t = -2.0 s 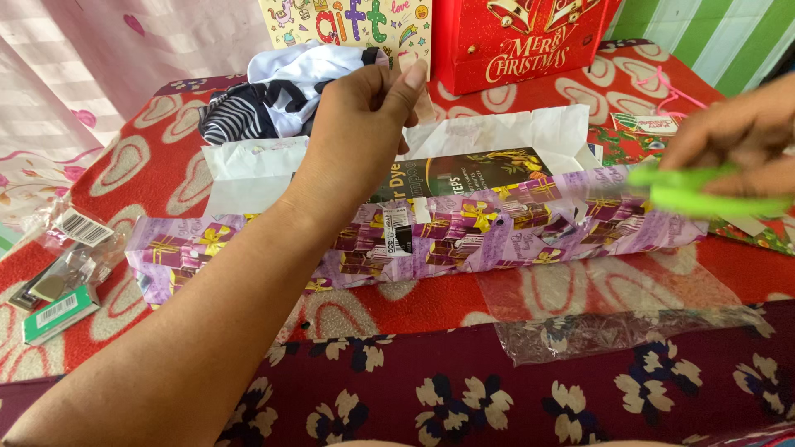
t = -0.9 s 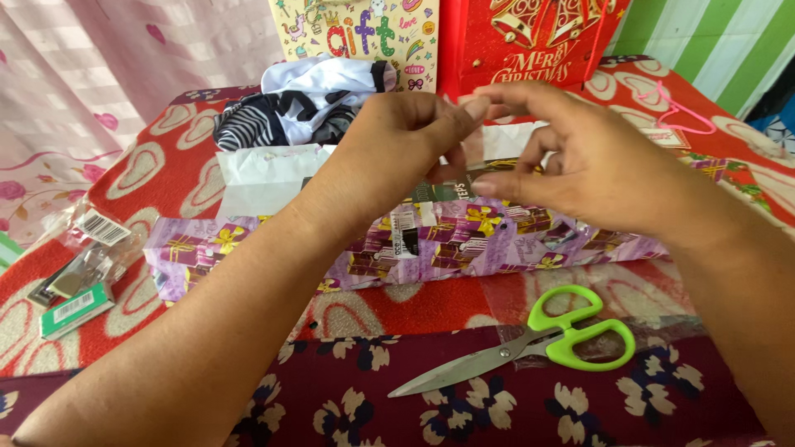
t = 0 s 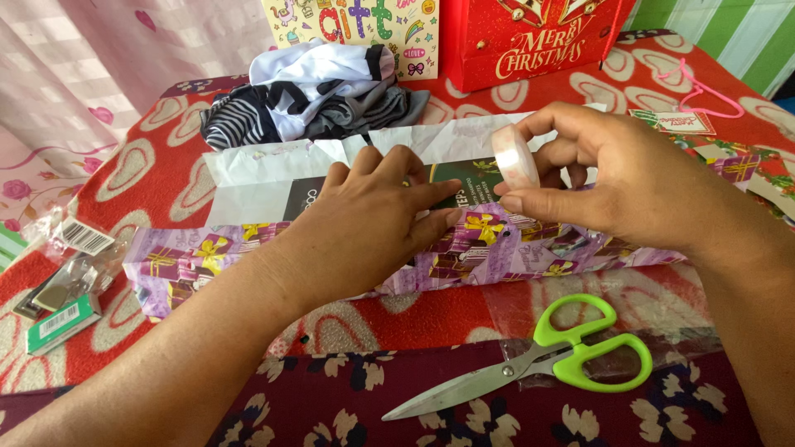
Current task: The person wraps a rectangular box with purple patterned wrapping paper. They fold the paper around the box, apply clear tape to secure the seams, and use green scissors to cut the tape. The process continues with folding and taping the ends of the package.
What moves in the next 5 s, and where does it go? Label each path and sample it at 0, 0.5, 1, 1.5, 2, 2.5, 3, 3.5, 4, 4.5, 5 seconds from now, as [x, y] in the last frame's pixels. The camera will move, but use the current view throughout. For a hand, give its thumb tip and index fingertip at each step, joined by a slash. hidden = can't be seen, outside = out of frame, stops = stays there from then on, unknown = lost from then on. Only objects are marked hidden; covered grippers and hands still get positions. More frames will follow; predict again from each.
roll of clear tape: [514, 160] [512, 159] [504, 148] [506, 152] [506, 154] [505, 177] [516, 209] [510, 207] [507, 211] [510, 221] [517, 222]
purple patterned wrapping paper: [442, 251] [441, 242] [452, 274] stops
left hand: [449, 227]/[453, 183] [434, 206]/[441, 173] [500, 154]/[475, 149] [487, 168]/[478, 123] [474, 174]/[464, 150] [484, 194]/[472, 154] [490, 224]/[504, 187] [490, 220]/[488, 189] [501, 225]/[500, 194] [496, 231]/[508, 198] [503, 232]/[506, 195]
right hand: [508, 204]/[507, 138] [511, 204]/[508, 143] [491, 195]/[514, 136] [544, 143]/[519, 122] [544, 179]/[519, 149] [554, 180]/[507, 165] [546, 196]/[501, 200] [563, 203]/[519, 229] [548, 206]/[510, 232] [560, 214]/[519, 241] [555, 200]/[528, 231]

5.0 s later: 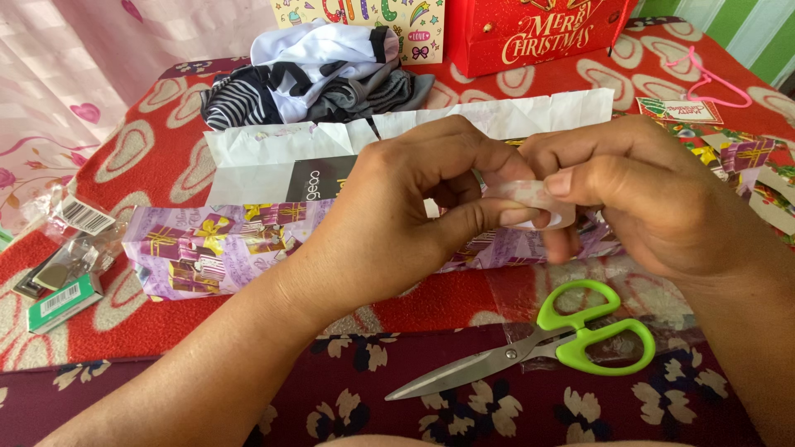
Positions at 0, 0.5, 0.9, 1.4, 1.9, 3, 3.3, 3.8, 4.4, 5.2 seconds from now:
roll of clear tape: [529, 204] [523, 204] [521, 206] [521, 201] [510, 177] [498, 194] [499, 194] [520, 192] [557, 179] [581, 163]
left hand: [516, 213]/[520, 174] [507, 218]/[506, 181] [505, 218]/[504, 184] [501, 213]/[500, 177] [474, 190]/[471, 165] [463, 191]/[461, 200] [456, 182]/[468, 201] [475, 180]/[482, 197] [471, 178]/[476, 200] [486, 186]/[495, 203]
right hand: [569, 182]/[539, 214] [583, 188]/[543, 223] [565, 202]/[548, 227] [582, 183]/[530, 217] [537, 198]/[508, 198] [510, 214]/[512, 215] [520, 205]/[523, 214] [520, 205]/[565, 213] [525, 197]/[526, 201] [546, 184]/[531, 175]

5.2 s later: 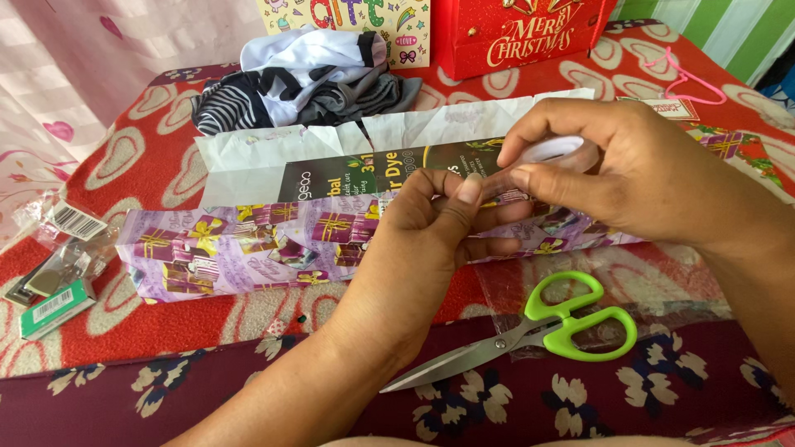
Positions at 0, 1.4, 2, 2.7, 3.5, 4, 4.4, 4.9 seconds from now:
roll of clear tape: [558, 156] [519, 119] [508, 123] [505, 127] [506, 125] [505, 136] [497, 126] [497, 133]
purple patterned wrapping paper: [363, 231] [475, 225] [470, 226] [473, 228] [482, 227] [488, 225] [487, 227] [483, 234]
left hand: [466, 181]/[476, 197] [475, 214]/[483, 194] [458, 228]/[480, 206] [465, 227]/[492, 191] [475, 221]/[496, 201] [476, 217]/[494, 176] [485, 214]/[489, 175] [488, 214]/[488, 182]
right hand: [525, 178]/[511, 169] [506, 181]/[515, 168] [498, 188]/[505, 169] [491, 188]/[488, 170] [495, 171]/[494, 145] [484, 135]/[481, 139] [581, 235]/[566, 221] [614, 331]/[586, 300]

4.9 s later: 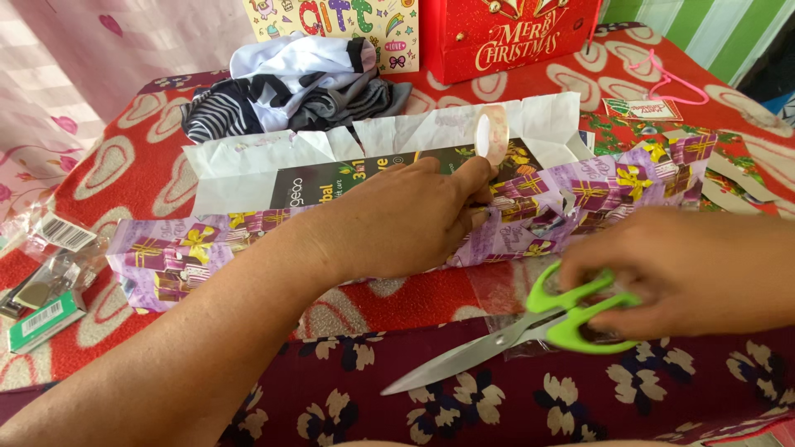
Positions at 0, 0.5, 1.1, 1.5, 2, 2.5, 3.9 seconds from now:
green-handled scissors: [522, 330] [656, 189] [641, 177] [613, 166] [601, 159] [603, 276] [522, 315]
roll of clear tape: [492, 137] [492, 125] [486, 115] [483, 121] [468, 90] [491, 128] [352, 154]
purple patterned wrapping paper: [479, 236] [460, 214] stops
left hand: [484, 216]/[483, 185] [467, 184]/[475, 178] [509, 122]/[474, 132] [500, 117]/[474, 140] [479, 90]/[470, 115] [463, 151]/[465, 128] [327, 159]/[350, 158]
right hand: [610, 330]/[582, 300] [746, 211]/[721, 171] [722, 197]/[698, 170] [674, 179]/[648, 159] [672, 175]/[653, 164] [684, 270]/[640, 246] [462, 228]/[432, 155]

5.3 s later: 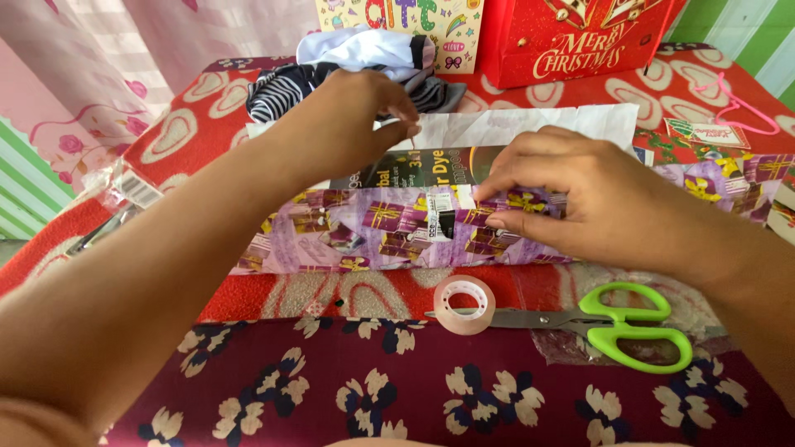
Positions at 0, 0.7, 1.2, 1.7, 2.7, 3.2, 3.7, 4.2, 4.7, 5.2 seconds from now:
purple patterned wrapping paper: [445, 223] [451, 217] [452, 216] [452, 213] [457, 201] stops
left hand: [407, 130]/[414, 123] [419, 122]/[418, 119] [433, 108]/[421, 104] [437, 127]/[425, 130] [456, 220]/[439, 131] [452, 222]/[444, 161] [448, 224]/[453, 160] [448, 227]/[455, 167] [448, 226]/[454, 174] [437, 232]/[442, 178]
right hand: [498, 224]/[488, 198] [493, 217]/[484, 191] [489, 217]/[476, 188] [490, 216]/[474, 194] [486, 218]/[477, 164] [482, 220]/[475, 167] [489, 215]/[469, 162] [453, 204]/[463, 129] [517, 200]/[537, 145] [449, 230]/[455, 144]

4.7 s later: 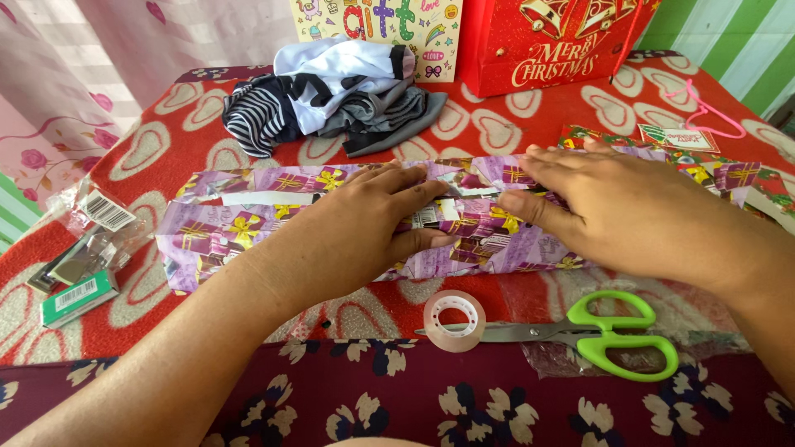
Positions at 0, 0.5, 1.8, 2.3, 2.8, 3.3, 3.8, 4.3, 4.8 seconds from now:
left hand: [442, 244]/[446, 190] [430, 249]/[433, 193] [422, 269]/[351, 155] [427, 274]/[406, 164] [423, 271]/[404, 162] [443, 245]/[411, 164] [437, 243]/[423, 164] [439, 245]/[425, 172] [437, 242]/[422, 172]
right hand: [509, 215]/[525, 158] [443, 248]/[446, 160] [439, 253]/[439, 167] [444, 254]/[444, 160] [513, 254]/[552, 155] [490, 245]/[462, 172] [446, 261]/[440, 173] [493, 252]/[494, 141] [483, 254]/[480, 154]

